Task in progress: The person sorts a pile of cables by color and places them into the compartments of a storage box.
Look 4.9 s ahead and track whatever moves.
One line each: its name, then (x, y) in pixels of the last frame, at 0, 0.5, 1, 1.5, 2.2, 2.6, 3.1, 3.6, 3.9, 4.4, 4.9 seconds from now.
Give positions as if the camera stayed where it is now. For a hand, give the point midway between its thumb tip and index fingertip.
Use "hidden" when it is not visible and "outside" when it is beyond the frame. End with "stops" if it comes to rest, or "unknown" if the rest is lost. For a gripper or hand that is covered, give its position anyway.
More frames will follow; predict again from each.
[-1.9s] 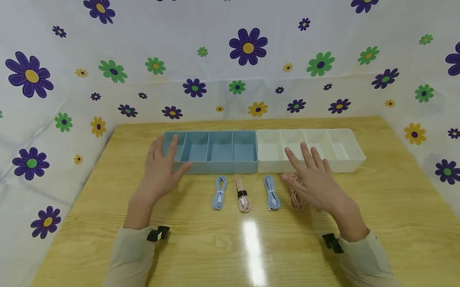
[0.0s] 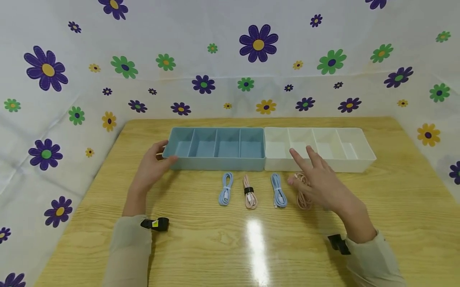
blue coiled cable with black strap: hidden (328, 193) (328, 193) (328, 192) (329, 192) (330, 190) (329, 188) (328, 186) (325, 183) (318, 178) (313, 176)
right hand: (279, 163) (296, 165) (308, 182) (307, 186) (307, 189) (309, 185) (309, 183) (309, 182) (306, 178) (302, 173) (298, 170)

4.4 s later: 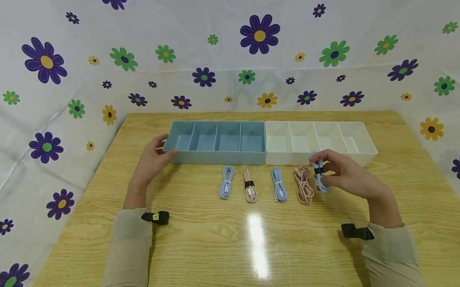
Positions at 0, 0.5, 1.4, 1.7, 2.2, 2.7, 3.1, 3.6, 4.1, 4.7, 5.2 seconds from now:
blue coiled cable with black strap: (319, 172) (314, 170) (299, 162) (288, 152) (275, 143) (273, 138) (269, 134) (261, 134) (254, 135) (252, 138) (251, 139)
right hand: (303, 168) (299, 164) (285, 159) (274, 149) (263, 138) (261, 133) (258, 129) (251, 127) (244, 121) (240, 118) (240, 119)

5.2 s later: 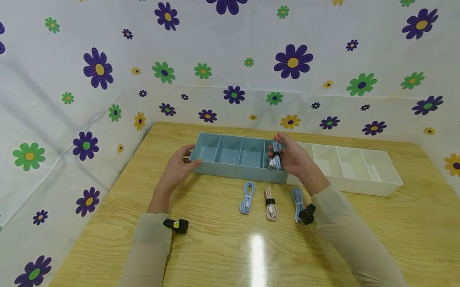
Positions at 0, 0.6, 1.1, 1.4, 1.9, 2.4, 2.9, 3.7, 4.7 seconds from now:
blue coiled cable with black strap: (276, 155) (276, 155) (274, 156) (272, 157) (270, 158) stops
right hand: (266, 135) (266, 135) (264, 137) (263, 137) (261, 139) (260, 139) (259, 140) (263, 137) (292, 139)

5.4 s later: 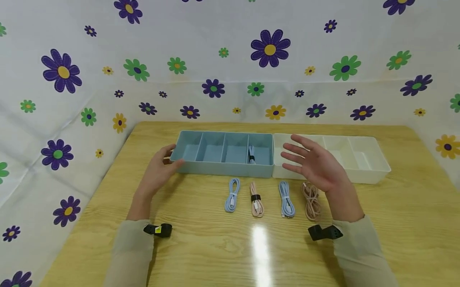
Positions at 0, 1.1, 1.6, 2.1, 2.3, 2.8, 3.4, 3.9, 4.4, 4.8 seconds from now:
right hand: (283, 138) (285, 155) (285, 156) (282, 161) (282, 161) (282, 162) (281, 163) (281, 163) (280, 165) (277, 168)

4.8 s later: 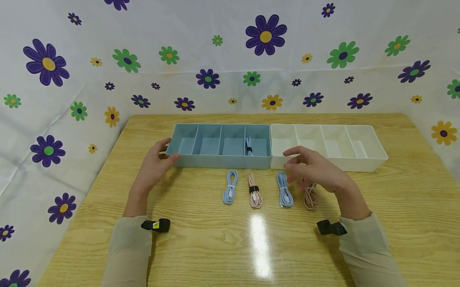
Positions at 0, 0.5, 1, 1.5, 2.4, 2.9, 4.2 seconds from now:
right hand: (274, 160) (272, 165) (270, 171) (268, 175) (263, 183) (262, 188) (265, 179)

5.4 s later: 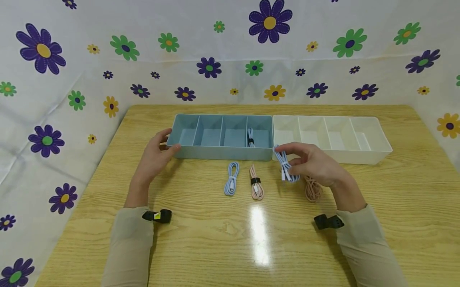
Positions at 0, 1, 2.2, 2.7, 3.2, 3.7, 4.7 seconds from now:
blue coiled cable with white tie: (287, 165) (288, 159) (285, 154) (285, 151) (272, 148) (267, 141) (250, 135)
right hand: (272, 160) (274, 152) (272, 148) (272, 145) (262, 142) (258, 134) (242, 129)

